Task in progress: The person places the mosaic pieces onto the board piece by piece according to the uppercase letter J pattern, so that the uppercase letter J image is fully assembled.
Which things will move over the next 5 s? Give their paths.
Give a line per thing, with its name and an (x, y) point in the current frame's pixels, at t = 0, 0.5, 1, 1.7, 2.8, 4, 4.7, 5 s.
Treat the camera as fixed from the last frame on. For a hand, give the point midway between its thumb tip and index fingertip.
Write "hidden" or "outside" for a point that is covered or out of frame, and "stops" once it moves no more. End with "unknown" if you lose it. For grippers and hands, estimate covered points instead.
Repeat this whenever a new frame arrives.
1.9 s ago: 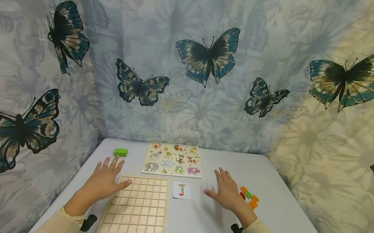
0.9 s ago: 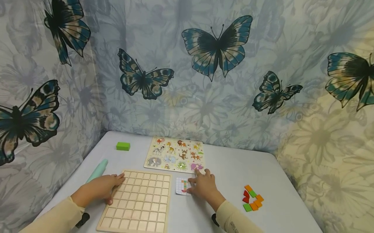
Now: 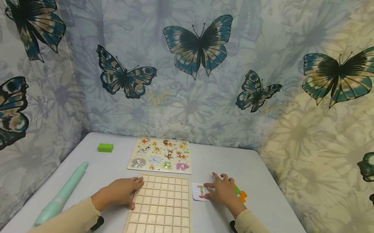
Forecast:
wooden grid board: (161, 206) (172, 203) stops
orange square tile: (243, 194) hidden hidden (243, 194) (184, 185) (167, 183) stops
left hand: (144, 197) (155, 196) stops
right hand: (210, 191) (219, 190) (238, 186) (248, 195) (190, 187) (229, 182) (238, 186) (238, 186)

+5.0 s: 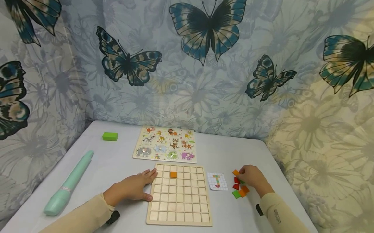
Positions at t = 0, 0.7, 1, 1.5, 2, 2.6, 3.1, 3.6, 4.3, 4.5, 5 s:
orange square tile: (237, 173) (190, 173) (187, 175) stops
green square tile: (242, 182) (242, 182) (242, 182) (242, 182) (242, 182) (242, 182) (240, 177) (185, 173) (179, 174) stops
right hand: (245, 177) (197, 176) (194, 177) (194, 176) (197, 174) (251, 182) (247, 181) (192, 176) (185, 177) (186, 175) (243, 182)

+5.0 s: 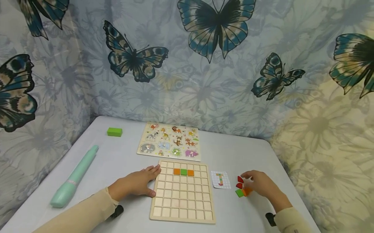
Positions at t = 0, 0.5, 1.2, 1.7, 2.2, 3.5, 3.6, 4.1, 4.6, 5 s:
orange square tile: (248, 190) (249, 189) (223, 181) (186, 180) stops
right hand: (247, 182) (256, 190) (231, 184) (193, 182) (188, 182) (252, 196) (253, 196) (254, 195) (246, 196) (250, 197)

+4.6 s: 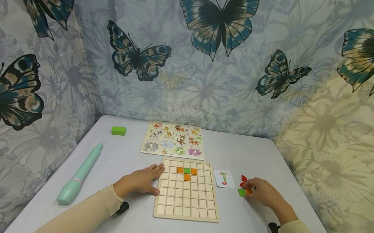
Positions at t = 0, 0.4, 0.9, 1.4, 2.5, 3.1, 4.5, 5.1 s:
green square tile: (242, 192) (242, 192) (242, 193) (207, 186) (187, 185) stops
orange square tile: (249, 192) (249, 192) (249, 192) (249, 192) (249, 192) (249, 193) (189, 193) (186, 193)
right hand: (249, 195) (254, 196) (251, 197) (217, 188) (200, 183) (259, 197) (197, 195) (192, 196)

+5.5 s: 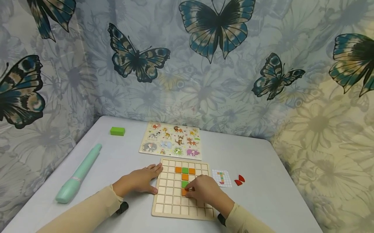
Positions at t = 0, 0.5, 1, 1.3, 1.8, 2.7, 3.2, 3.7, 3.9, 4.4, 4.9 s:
red quarter-circle tile: (241, 178) (241, 178) (241, 178) (242, 183) (244, 184) (200, 196) (187, 200) stops
right hand: (190, 195) (241, 177) (249, 181) (249, 185) (252, 187) (206, 200) (191, 204) (189, 203) (198, 195) (242, 185) (244, 187)

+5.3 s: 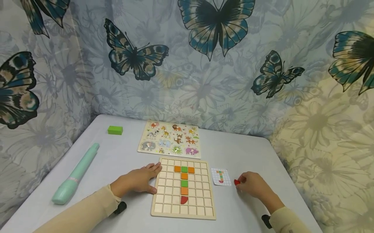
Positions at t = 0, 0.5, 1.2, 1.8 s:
red quarter-circle tile: (237, 182) (181, 197) (176, 198) (176, 198)
right hand: (243, 187) (188, 200) (183, 204) (183, 203)

